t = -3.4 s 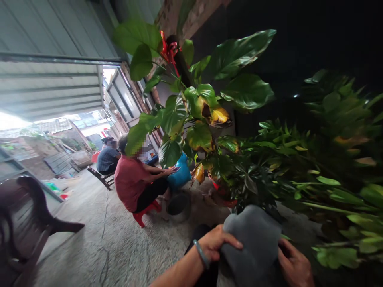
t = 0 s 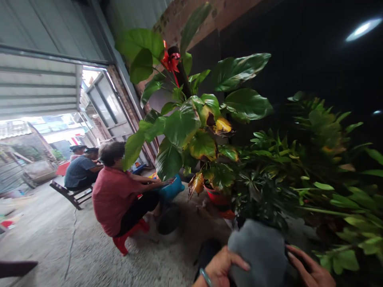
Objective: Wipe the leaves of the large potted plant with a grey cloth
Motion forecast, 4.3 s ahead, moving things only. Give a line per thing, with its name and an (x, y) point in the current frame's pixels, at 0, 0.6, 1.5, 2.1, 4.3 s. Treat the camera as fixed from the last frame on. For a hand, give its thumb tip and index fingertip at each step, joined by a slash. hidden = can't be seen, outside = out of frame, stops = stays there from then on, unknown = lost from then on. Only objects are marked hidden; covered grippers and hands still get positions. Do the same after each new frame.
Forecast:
grey cloth: (259, 254) (257, 257) (285, 234) (237, 199) (226, 179)
left hand: (244, 263)/(248, 246) (247, 265)/(254, 261) (270, 242)/(274, 229) (232, 215)/(234, 209) (224, 193)/(224, 190)
right hand: (289, 253)/(284, 248) (290, 253)/(286, 249) (286, 254)/(285, 253) (284, 252)/(282, 249) (280, 250)/(278, 247)

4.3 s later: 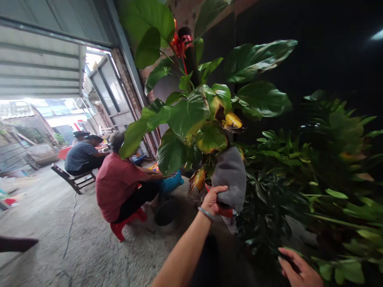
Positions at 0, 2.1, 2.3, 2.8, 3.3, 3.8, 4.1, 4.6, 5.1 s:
grey cloth: (230, 178) (236, 232) (228, 180) (237, 215) (254, 267) (254, 225) (245, 251) (260, 273) (258, 260)
left hand: (227, 192)/(227, 189) (227, 232)/(230, 225) (224, 191)/(225, 186) (227, 226)/(233, 220) (240, 265)/(246, 258) (245, 234)/(251, 233) (234, 249)/(241, 246) (245, 275)/(252, 261) (249, 261)/(251, 255)
right hand: (282, 256)/(279, 252) (289, 259)/(287, 256) (284, 257)/(283, 254) (287, 259)/(285, 256) (292, 261)/(289, 257) (290, 261)/(288, 257) (292, 261)/(290, 257) (296, 265)/(290, 261) (297, 264)/(291, 259)

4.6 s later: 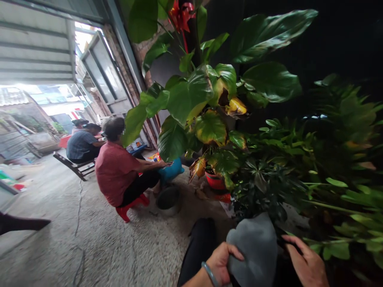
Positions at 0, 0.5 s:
grey cloth: (254, 249) (252, 238)
left hand: (240, 250)/(247, 239) (244, 239)/(246, 234)

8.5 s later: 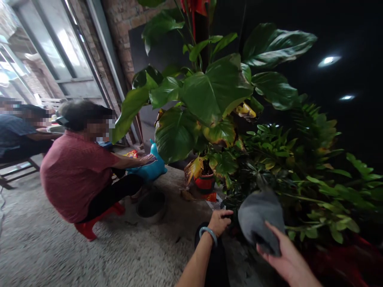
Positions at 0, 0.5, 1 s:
grey cloth: (261, 218) (257, 195) (263, 186)
right hand: (264, 223)/(268, 226) (260, 207)/(260, 206) (259, 203)/(266, 194)

